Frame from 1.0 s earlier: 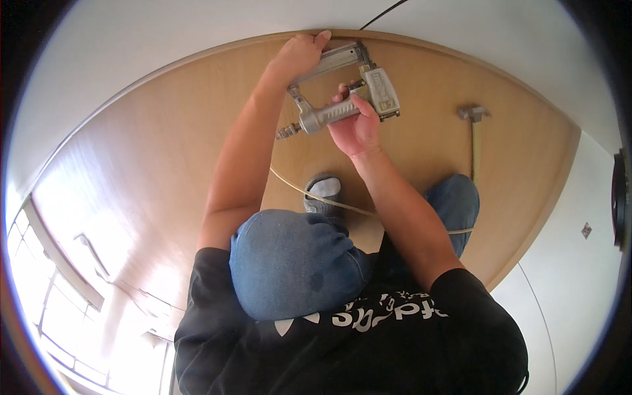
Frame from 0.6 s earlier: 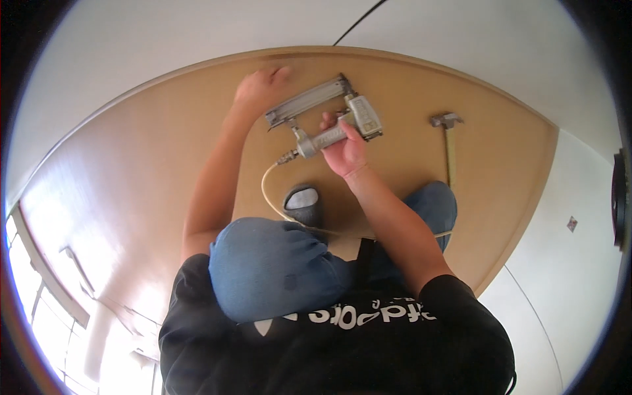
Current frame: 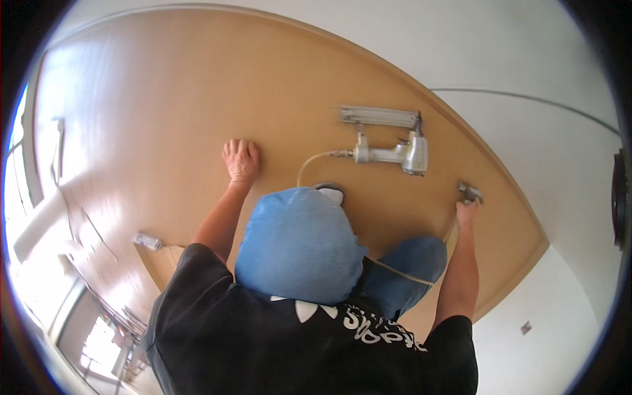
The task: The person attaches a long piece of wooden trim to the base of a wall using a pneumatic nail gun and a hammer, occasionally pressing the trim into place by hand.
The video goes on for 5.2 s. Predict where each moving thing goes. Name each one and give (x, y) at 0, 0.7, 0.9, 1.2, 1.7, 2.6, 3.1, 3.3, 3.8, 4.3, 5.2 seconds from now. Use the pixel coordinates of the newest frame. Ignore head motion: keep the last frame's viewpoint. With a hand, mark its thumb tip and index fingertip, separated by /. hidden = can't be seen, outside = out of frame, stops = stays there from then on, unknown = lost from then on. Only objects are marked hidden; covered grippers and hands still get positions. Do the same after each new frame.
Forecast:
silver pneumatic nail gun: (390, 143) (390, 143) (390, 143) (390, 127) (341, 116) (300, 103) (287, 108) (300, 100) (291, 132) (293, 123) (264, 114)
claw hammer with yellowish handle: (460, 212) (401, 163) (403, 161) (411, 161) (342, 140) (300, 113) (285, 108) (302, 108) (286, 167) (284, 157) outside
left hand: (252, 144)/(248, 145) (263, 149)/(260, 148) (265, 152)/(262, 150) (264, 140)/(259, 138) (233, 296)/(233, 291) (148, 84)/(154, 82) unknown
right hand: (457, 202)/(468, 195) (391, 164)/(390, 152) (392, 160)/(387, 152) (387, 151)/(381, 140) (331, 122)/(329, 111) (303, 130)/(303, 126) (280, 132)/(280, 125) (296, 122)/(298, 119) (275, 142)/(281, 138) (283, 147)/(285, 138) outside

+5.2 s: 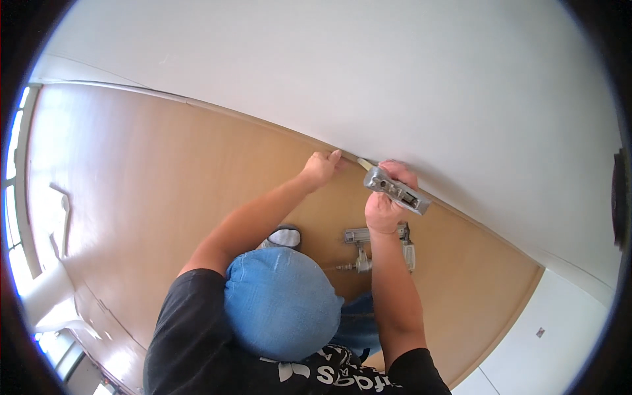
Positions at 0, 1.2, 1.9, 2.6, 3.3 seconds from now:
silver pneumatic nail gun: (383, 249) (383, 249) (378, 232) (349, 199) (353, 200)
claw hammer with yellowish handle: (385, 182) (430, 281) stops
right hand: (379, 174)/(387, 175) (394, 262)/(388, 263) (365, 252)/(372, 238) (337, 225)/(349, 198) (342, 224)/(353, 197)

